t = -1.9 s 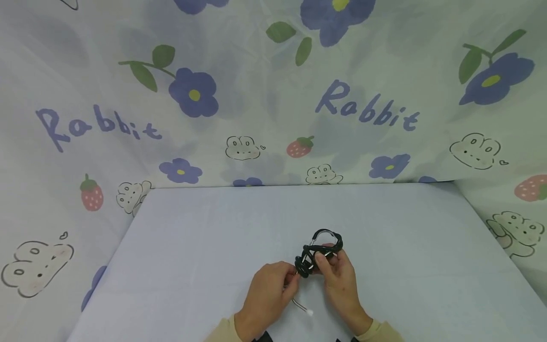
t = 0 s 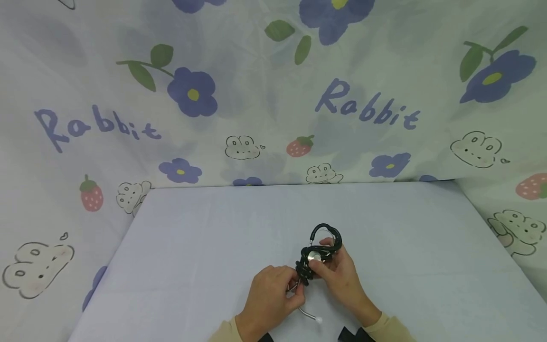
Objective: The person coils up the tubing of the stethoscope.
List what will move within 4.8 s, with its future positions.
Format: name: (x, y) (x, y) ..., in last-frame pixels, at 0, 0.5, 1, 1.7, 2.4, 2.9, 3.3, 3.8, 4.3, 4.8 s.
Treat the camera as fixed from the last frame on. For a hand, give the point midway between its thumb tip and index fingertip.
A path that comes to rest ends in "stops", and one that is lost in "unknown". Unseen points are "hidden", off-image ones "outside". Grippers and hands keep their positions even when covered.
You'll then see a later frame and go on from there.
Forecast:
black and silver stethoscope: (315, 258) (318, 259) (317, 259) (318, 259) (312, 263) (308, 267) (308, 260) (306, 254) (302, 248) (301, 240)
left hand: (290, 287) (291, 286) (290, 285) (291, 287) (291, 275) (290, 279) (285, 270) (278, 268) (272, 256) (268, 241)
right hand: (306, 254) (310, 257) (310, 256) (311, 256) (304, 261) (300, 266) (302, 259) (300, 254) (301, 253) (305, 254)

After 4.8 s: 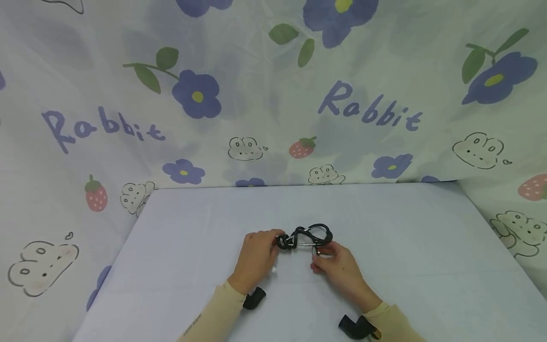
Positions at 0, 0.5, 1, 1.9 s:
right hand: (307, 254) (312, 250) (316, 245) (322, 242)

